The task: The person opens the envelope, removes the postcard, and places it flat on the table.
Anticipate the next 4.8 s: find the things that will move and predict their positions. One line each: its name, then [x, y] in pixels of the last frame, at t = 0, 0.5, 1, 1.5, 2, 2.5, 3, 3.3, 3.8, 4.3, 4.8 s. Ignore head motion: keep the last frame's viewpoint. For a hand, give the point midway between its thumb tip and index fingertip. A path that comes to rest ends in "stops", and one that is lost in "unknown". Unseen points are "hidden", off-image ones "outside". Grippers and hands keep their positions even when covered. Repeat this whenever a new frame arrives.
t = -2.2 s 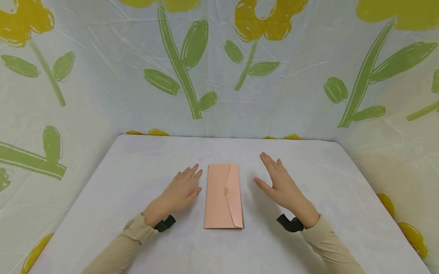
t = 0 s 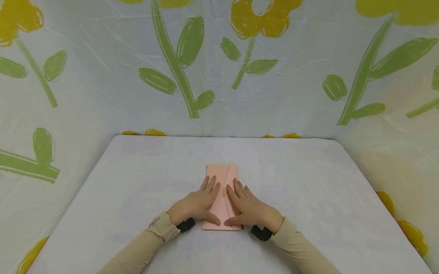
left hand: [221, 204] [221, 204] [221, 204] [221, 204] [221, 203] [221, 204] [223, 204] [225, 207] [225, 206] [233, 194] [236, 191]
right hand: [227, 204] [227, 204] [228, 205] [232, 200] [243, 196] [244, 198] [242, 196] [239, 194] stops

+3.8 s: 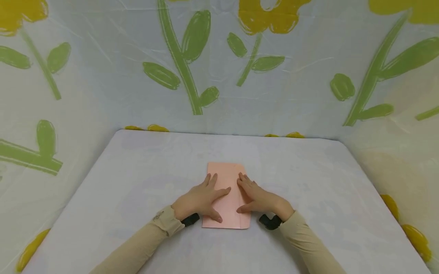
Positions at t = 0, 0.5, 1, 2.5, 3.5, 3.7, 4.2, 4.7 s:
left hand: [227, 205] [235, 193] [238, 190] [238, 191] [237, 193] stops
right hand: [239, 195] [239, 195] [238, 194] [237, 195] [240, 195] [243, 196] [246, 182] [248, 185]

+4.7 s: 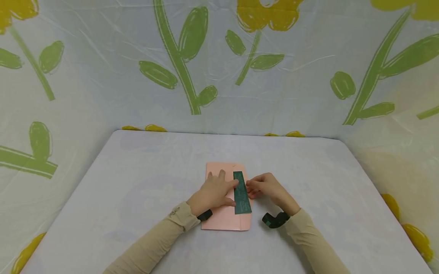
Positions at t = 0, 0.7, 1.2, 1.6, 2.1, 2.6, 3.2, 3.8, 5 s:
pink envelope: [224, 196] [224, 196] [224, 196] [224, 195] [225, 195] [225, 195] [224, 194] [225, 195] [246, 196]
dark green postcard: [241, 193] [241, 192] [242, 192] [246, 193] [266, 191] [277, 192] [278, 192] [278, 190] [302, 192]
left hand: [237, 197] [234, 194] [232, 195] [233, 194] [233, 193] [232, 194] [230, 194] [232, 199] [251, 205]
right hand: [248, 186] [247, 194] [250, 194] [259, 196] [278, 194] [291, 194] [289, 186] [268, 193] [294, 194]

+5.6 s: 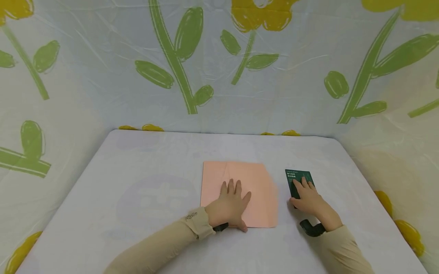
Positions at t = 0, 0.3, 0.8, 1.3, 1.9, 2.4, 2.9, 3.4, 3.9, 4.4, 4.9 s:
pink envelope: [250, 194] [259, 194] [270, 183] [276, 174] [276, 173] [285, 169] [288, 164] [290, 162] stops
dark green postcard: [303, 188] [307, 186] [316, 183] [319, 174] [322, 173] [327, 166] [328, 161] stops
left hand: [251, 213] [260, 212] [273, 200] [279, 193] [273, 217] [282, 207] [287, 200] [290, 198] unknown
right hand: [294, 190] [300, 188] [310, 184] [315, 176] [320, 193] [325, 185] [327, 178] [328, 175] [329, 175] [329, 176] [328, 166]

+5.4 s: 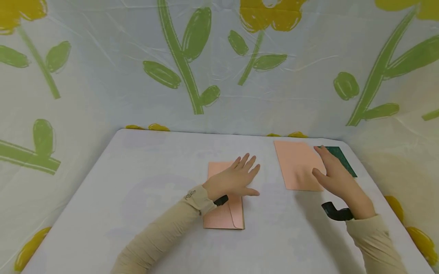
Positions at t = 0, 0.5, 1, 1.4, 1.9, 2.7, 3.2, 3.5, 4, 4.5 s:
left hand: [261, 180] [226, 179] [220, 190] [224, 200] [223, 202] unknown
right hand: [317, 157] [283, 160] [245, 181] [233, 197] [232, 203] [232, 203] [232, 202] [232, 202] [240, 193] [251, 189]

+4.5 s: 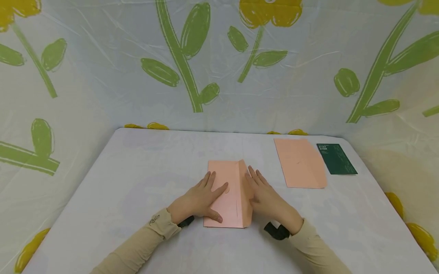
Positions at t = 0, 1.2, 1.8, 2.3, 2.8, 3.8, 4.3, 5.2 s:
left hand: [226, 203] [226, 203] [231, 197] [239, 191] stops
right hand: [251, 187] [248, 195] [247, 195] [247, 196] [247, 195] [245, 196] [243, 199] [243, 196]

